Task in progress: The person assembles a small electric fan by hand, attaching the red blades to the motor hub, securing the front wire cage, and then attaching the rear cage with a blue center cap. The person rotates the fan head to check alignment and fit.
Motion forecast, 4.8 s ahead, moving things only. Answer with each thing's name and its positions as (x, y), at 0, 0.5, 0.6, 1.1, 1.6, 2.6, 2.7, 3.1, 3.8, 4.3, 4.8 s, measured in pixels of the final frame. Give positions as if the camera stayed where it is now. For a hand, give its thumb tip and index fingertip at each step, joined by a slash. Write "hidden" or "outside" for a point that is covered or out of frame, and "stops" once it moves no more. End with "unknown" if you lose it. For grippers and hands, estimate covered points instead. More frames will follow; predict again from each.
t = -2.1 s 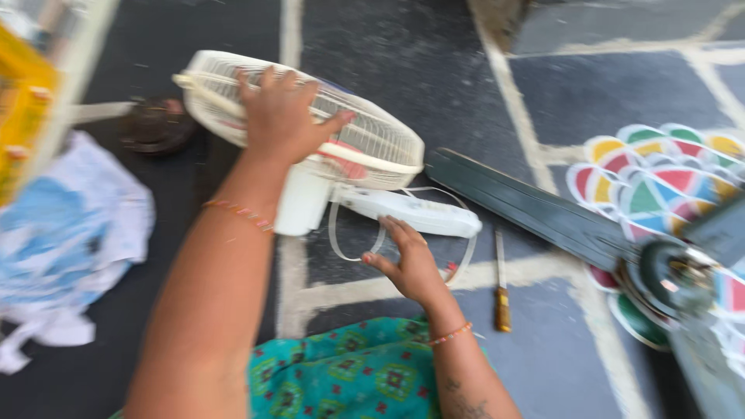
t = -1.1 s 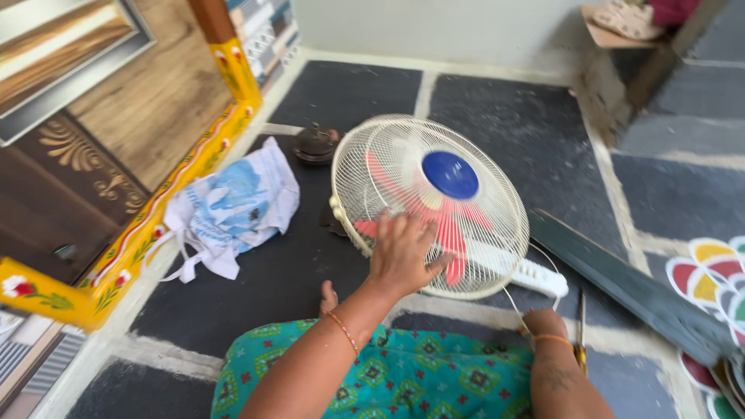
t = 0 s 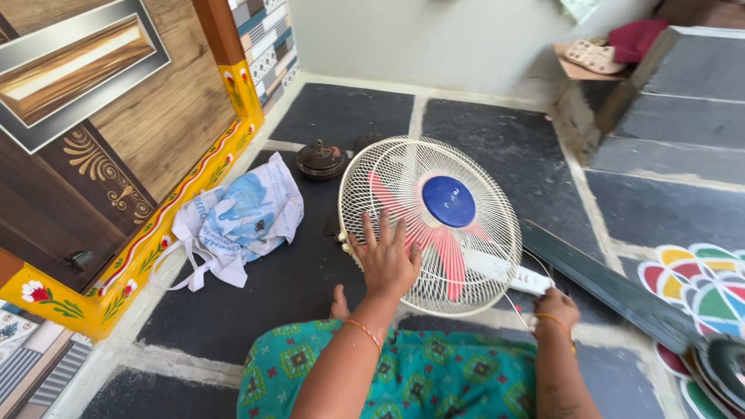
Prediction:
white electric fan with red blades and blue cap: (431, 226) (434, 239) (435, 236) (435, 237) (418, 242) (432, 237) (430, 235) (421, 229) (414, 218) (418, 216) (413, 221)
small red-handled screwdriver: (549, 285) (558, 294) (566, 281) (589, 275) (539, 256) hidden hidden hidden (511, 264) (534, 248) (489, 279)
left hand: (414, 244)/(400, 221) (412, 278)/(396, 231) (415, 277)/(397, 235) (390, 245)/(365, 215) (361, 233)/(339, 210) (364, 225)/(335, 201) (357, 224)/(330, 204) (351, 234)/(318, 212) (368, 238)/(340, 216) (401, 257)/(366, 245) (392, 259)/(366, 253)
right hand: (551, 280)/(545, 286) (556, 285)/(550, 285) (562, 280)/(556, 279) (585, 274)/(586, 266) (537, 257)/(527, 261) (549, 257)/(545, 264) (544, 261)/(536, 272) (527, 243)/(526, 248) (481, 278)/(515, 259) (504, 257)/(541, 246) (463, 304)/(506, 258)

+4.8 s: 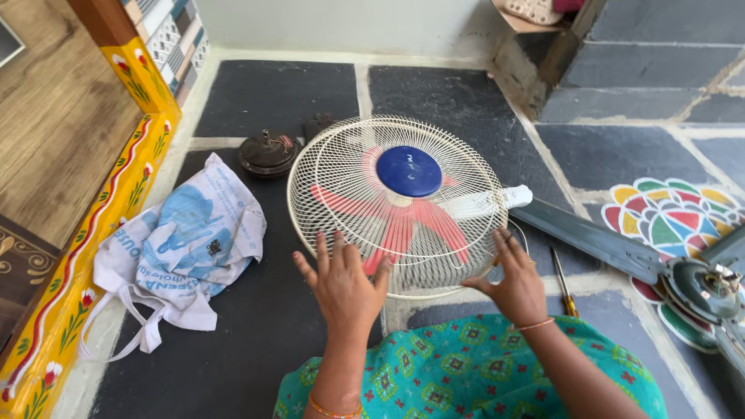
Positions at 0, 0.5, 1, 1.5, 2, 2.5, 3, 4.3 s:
white electric fan with red blades and blue cap: (398, 207) (408, 195) (409, 192) (405, 191) (414, 194) (414, 190) (423, 195) (402, 189)
small red-handled screwdriver: (497, 256) (510, 247) (515, 247) (504, 241) (514, 235) (513, 224) (526, 232) (508, 235)
left hand: (388, 257)/(354, 255) (430, 273)/(423, 248) (415, 272)/(425, 240) (426, 270)/(432, 241) (468, 283)/(468, 247) (461, 229)/(427, 189) (465, 210)/(442, 177) (454, 169)/(407, 148)
right hand: (464, 283)/(500, 227) (502, 247)/(506, 217) (502, 247)/(520, 219) (504, 243)/(523, 210) (507, 242)/(529, 215) (504, 234)/(514, 216) (518, 235)/(521, 222) (506, 239)/(505, 230)

